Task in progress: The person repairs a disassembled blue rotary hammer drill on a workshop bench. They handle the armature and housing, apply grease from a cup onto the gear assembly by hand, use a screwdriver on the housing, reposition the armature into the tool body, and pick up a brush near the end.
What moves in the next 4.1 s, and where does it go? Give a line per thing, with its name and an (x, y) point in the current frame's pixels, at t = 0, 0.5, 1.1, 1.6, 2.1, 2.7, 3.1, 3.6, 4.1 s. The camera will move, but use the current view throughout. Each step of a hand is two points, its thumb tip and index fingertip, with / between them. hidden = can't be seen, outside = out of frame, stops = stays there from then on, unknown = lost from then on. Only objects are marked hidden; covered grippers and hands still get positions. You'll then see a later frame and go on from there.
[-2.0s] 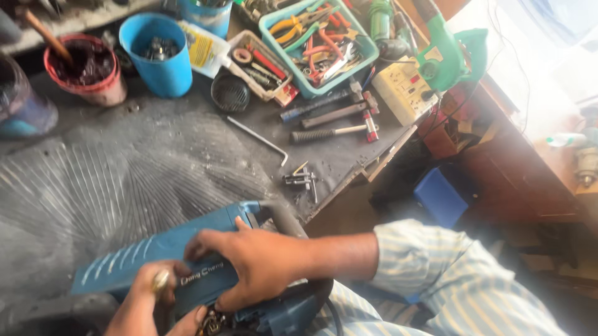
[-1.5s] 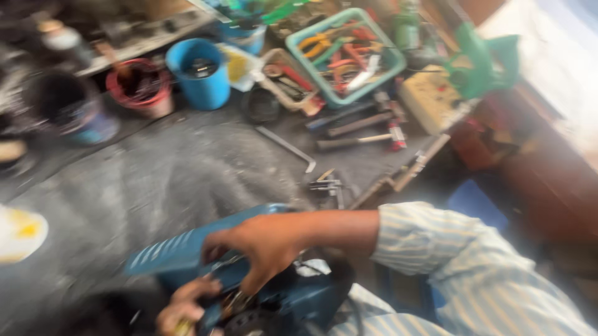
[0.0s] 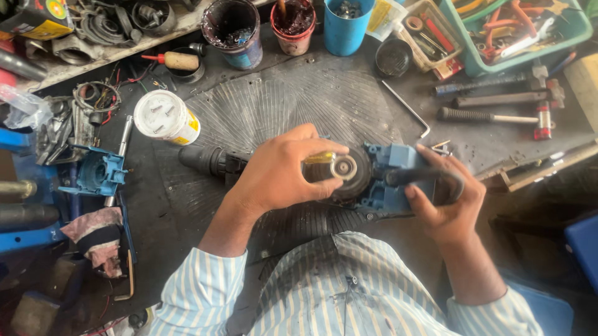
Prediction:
blue rotary hammer drill: (336, 179) (342, 189) (308, 174) (294, 174) (297, 175) (298, 171) (298, 169) (300, 169) (311, 169)
small yellow screwdriver: (320, 158) (336, 179) (175, 226) (167, 226) (308, 188) hidden hidden hidden (318, 165)
left hand: (338, 183)/(344, 151) (357, 187)/(336, 169) (180, 226)/(172, 214) (171, 222)/(157, 206) (304, 206)/(304, 187) (313, 206)/(321, 188) (315, 213)/(320, 189) (311, 213)/(320, 191) (303, 174)/(300, 168)
right hand: (405, 185)/(422, 147) (429, 200)/(432, 166) (445, 175)/(438, 149) (427, 183)/(434, 132) (362, 208)/(344, 141) (354, 193)/(341, 145) (352, 196)/(342, 146) (354, 200)/(344, 154) (344, 199)/(349, 154)

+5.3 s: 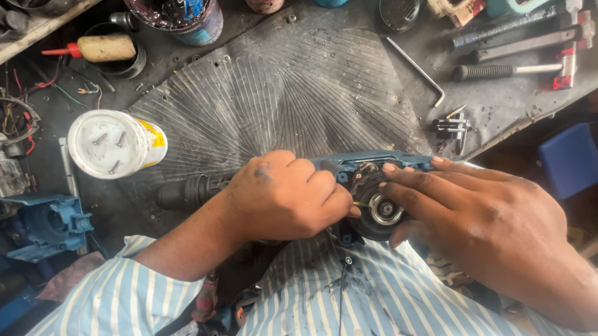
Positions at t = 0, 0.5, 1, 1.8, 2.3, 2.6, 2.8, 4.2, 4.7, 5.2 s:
blue rotary hammer drill: (338, 182) (345, 189) (323, 202) (314, 209) (318, 209) (320, 222) (320, 225) (354, 219) stops
small yellow screwdriver: (355, 203) (346, 199) (289, 250) (241, 280) (227, 279) (246, 290) (266, 298) (377, 254) (369, 257) (409, 289)
left hand: (353, 208)/(317, 199) (348, 212)/(324, 200) (300, 257)/(278, 242) (244, 286)/(244, 273) (229, 282)/(230, 274) (251, 295)/(247, 284) (273, 305)/(267, 294) (369, 275)/(371, 261) (370, 274)/(363, 261) (395, 290)/(392, 281)
right hand: (398, 239)/(391, 187) (391, 243)/(388, 181) (398, 232)/(399, 188) (396, 224)/(405, 184) (402, 225)/(405, 182) (396, 233)/(395, 188) (399, 234)/(395, 190) (570, 133)/(589, 140) (568, 148)/(553, 154) (558, 150)/(552, 164)

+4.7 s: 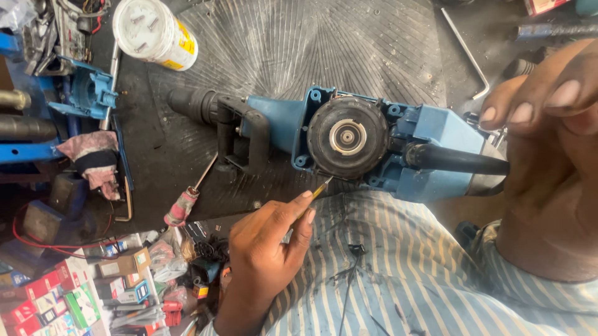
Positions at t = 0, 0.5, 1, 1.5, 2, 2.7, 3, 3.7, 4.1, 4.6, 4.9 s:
blue rotary hammer drill: (304, 133) (304, 133) (304, 133) (304, 133) (304, 133) (313, 121) (303, 120) (297, 126) stops
small yellow screwdriver: (316, 193) (343, 238) (318, 176) (305, 171) (264, 183) (270, 165) (284, 148) (292, 151) (297, 145) stops
left hand: (313, 213)/(307, 191) (329, 235)/(326, 219) (346, 181)/(335, 112) (341, 178)/(321, 101) (292, 154)/(281, 139) (277, 159)/(270, 131) (287, 139)/(286, 127) (289, 177)/(297, 148) (292, 177)/(303, 146) (277, 179)/(306, 145) (281, 178)/(308, 140)
right hand: (586, 113)/(560, 113) (570, 109)/(554, 124) (555, 116)/(538, 126) (539, 123)/(512, 126) (570, 124)/(549, 132) (369, 178)/(375, 115) (359, 162)/(351, 122) (360, 162)/(361, 116) (359, 159)/(365, 121) (349, 156)/(368, 118) (346, 152)/(364, 116)

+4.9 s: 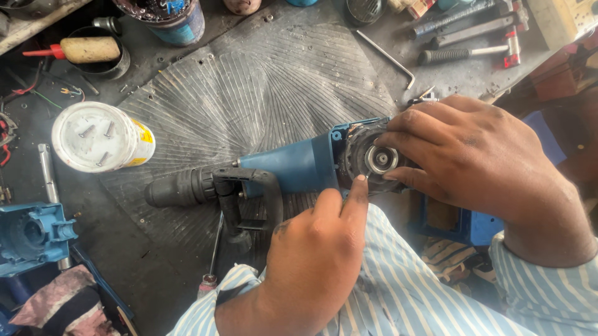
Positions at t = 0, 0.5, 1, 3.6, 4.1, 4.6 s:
small yellow screwdriver: (363, 180) (362, 179) (361, 177) (142, 273) stops
pink and black rag: hidden hidden hidden (49, 318) outside (150, 266)
left hand: (348, 218)/(359, 175) (351, 216)/(361, 180) (346, 208)/(349, 176) (97, 311)/(34, 316) outside (144, 309)/(106, 303)

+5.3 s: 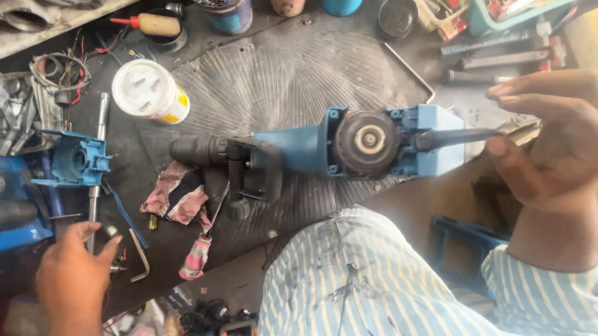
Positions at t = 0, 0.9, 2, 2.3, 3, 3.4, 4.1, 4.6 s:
blue rotary hammer drill: (320, 148) (313, 144) (305, 143) (310, 130) (317, 144) (320, 144) stops
round black bearing cap: (109, 231) (397, 131) (406, 134) (404, 138) (398, 148) (369, 149) (368, 150) (367, 145)
left hand: (123, 235)/(99, 220) (373, 157)/(370, 136) (381, 161)/(367, 142) (378, 152)/(368, 136) (361, 155)/(376, 111) (361, 163)/(350, 90) (370, 170)/(326, 95) (369, 161)/(332, 78)
right hand: (482, 135)/(501, 102) (451, 132)/(442, 132) (408, 194)/(433, 157) (383, 147)/(402, 94) (371, 159)/(417, 99) (401, 162)/(366, 143) (383, 163)/(372, 132) (384, 161)/(371, 127)

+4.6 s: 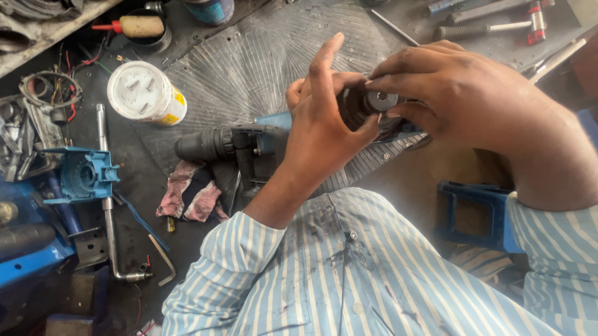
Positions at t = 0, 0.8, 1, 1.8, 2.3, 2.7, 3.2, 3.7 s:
left hand: (379, 121)/(334, 38) (372, 121)/(335, 39) (366, 116)/(334, 38) (369, 113)/(331, 40) (369, 115)/(332, 43) (370, 114)/(335, 44) (366, 110)/(332, 55) (364, 106)/(336, 64)
right hand: (395, 117)/(378, 85) (399, 119)/(380, 80) (400, 114)/(383, 94) (389, 120)/(370, 83) (382, 116)/(385, 74) (395, 115)/(379, 88) (384, 118)/(379, 83) (389, 113)/(391, 73)

